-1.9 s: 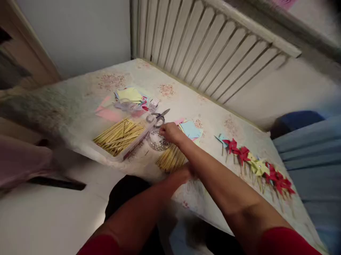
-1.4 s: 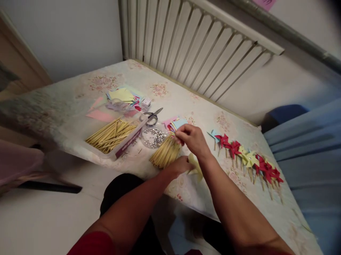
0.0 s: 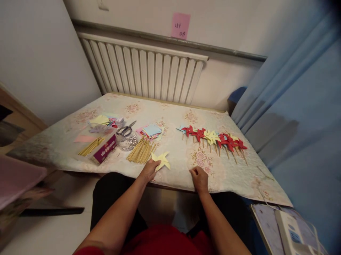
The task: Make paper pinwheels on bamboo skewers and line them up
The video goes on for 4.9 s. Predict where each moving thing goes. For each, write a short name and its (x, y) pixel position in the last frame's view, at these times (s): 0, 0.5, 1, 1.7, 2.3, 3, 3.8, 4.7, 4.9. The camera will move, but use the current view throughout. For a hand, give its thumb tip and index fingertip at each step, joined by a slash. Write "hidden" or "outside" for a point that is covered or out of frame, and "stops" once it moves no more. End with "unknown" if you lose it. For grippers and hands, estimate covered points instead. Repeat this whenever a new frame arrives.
yellow paper pinwheel: (161, 160) (161, 161) (161, 160) (163, 161) (163, 161) (163, 161) (163, 161) (172, 166) (173, 167)
small metal pin: (190, 171) (190, 171) (192, 170) hidden hidden hidden hidden (177, 169) (177, 170)
left hand: (163, 161)/(162, 159) (162, 161)/(161, 159) (162, 161)/(161, 159) (163, 161)/(163, 159) (164, 162)/(164, 158) (164, 162)/(163, 159) (164, 162)/(163, 158) (175, 169)/(176, 163) (176, 169)/(176, 163)
right hand: (192, 169)/(193, 173) (192, 169)/(192, 171) (194, 170)/(193, 172) (193, 171)/(192, 173) (194, 171)/(193, 170) (194, 170)/(193, 170) (194, 171)/(193, 172) (180, 170)/(178, 171) (178, 170)/(178, 172)

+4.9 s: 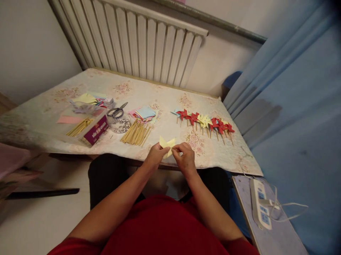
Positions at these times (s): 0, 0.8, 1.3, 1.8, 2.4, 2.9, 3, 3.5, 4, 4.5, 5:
yellow paper pinwheel: (168, 146) (168, 146) (169, 147) (169, 148) (169, 149) (170, 149) (170, 149) (170, 150) (172, 152) stops
left hand: (172, 148)/(172, 143) (172, 149)/(172, 145) (171, 149)/(171, 149) (169, 150)/(169, 150) (168, 151)/(169, 151) (169, 151)/(171, 149) (169, 152)/(171, 149) (169, 152)/(169, 151) (170, 154)/(171, 152) stops
right hand: (174, 149)/(173, 150) (173, 150)/(173, 152) (173, 150)/(173, 153) (172, 151)/(172, 154) (172, 151)/(172, 154) (171, 152)/(172, 147) (171, 153)/(171, 150) (171, 152)/(174, 154) (172, 153)/(173, 153) stops

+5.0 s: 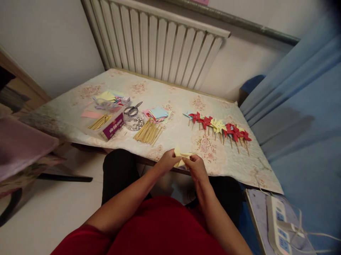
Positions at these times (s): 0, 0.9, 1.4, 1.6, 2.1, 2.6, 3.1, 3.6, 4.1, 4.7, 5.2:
yellow paper pinwheel: (182, 156) (190, 150) stops
bamboo skewer: hidden hidden hidden hidden (160, 135) (162, 135) (163, 137) (163, 137) (164, 137) (167, 137) (171, 139)
left hand: (182, 158)/(184, 154) (168, 148)/(168, 149) (167, 148)/(167, 150) (166, 148)/(167, 147) (164, 147)/(164, 142) (164, 148)/(165, 145) (164, 150)/(167, 147) (164, 150)/(167, 147) (165, 150)/(168, 147) (168, 147)/(171, 145) (173, 147)/(173, 149)
right hand: (182, 158)/(184, 157) (194, 150)/(197, 155) (195, 150)/(194, 151) stops

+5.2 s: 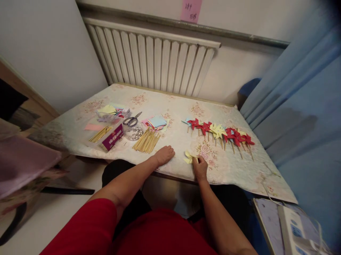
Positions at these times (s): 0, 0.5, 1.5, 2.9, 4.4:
bamboo skewer: (169, 147) (173, 149) (172, 150) (170, 155) (169, 161)
left hand: (172, 155)/(172, 157) (175, 150)/(174, 148) (175, 148)/(175, 149) (173, 149)/(174, 149) (175, 152)/(175, 148)

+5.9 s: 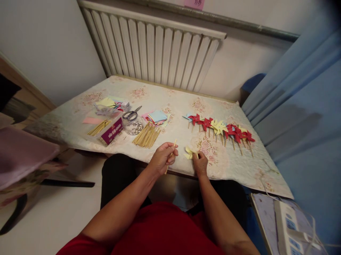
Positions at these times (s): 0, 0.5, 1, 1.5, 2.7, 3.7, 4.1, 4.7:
yellow paper pinwheel: (189, 152) (189, 152) (189, 153) (189, 153) (189, 153) (180, 163) stops
bamboo skewer: (170, 157) (170, 157) (171, 158) (171, 158) (171, 158) (173, 150) (179, 147) (180, 148)
left hand: (177, 148)/(176, 147) (177, 147)/(176, 147) (176, 147)/(177, 148) (177, 149)/(178, 148) (177, 148)/(179, 149) (178, 147)/(175, 149) (180, 150)/(178, 151) (179, 156)/(177, 153)
right hand: (195, 154)/(194, 154) (195, 154)/(194, 154) (195, 154)/(194, 153) (195, 154)/(194, 153) (195, 154)/(194, 153) (181, 160)/(184, 162) (181, 155)/(180, 158) (181, 157)/(179, 156)

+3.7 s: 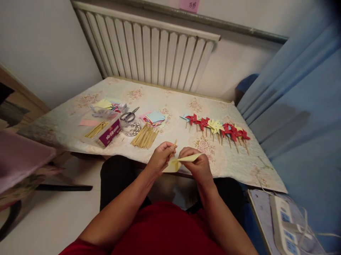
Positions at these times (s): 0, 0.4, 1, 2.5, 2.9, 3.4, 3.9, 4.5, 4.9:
bamboo skewer: (172, 149) (178, 147) (179, 148) (179, 150) (179, 151) stops
left hand: (177, 147)/(174, 149) (179, 150)/(177, 150) (178, 155)/(176, 153) (177, 156)/(174, 154) (177, 156)/(174, 156) (177, 155)/(174, 155) (177, 156)/(174, 155) stops

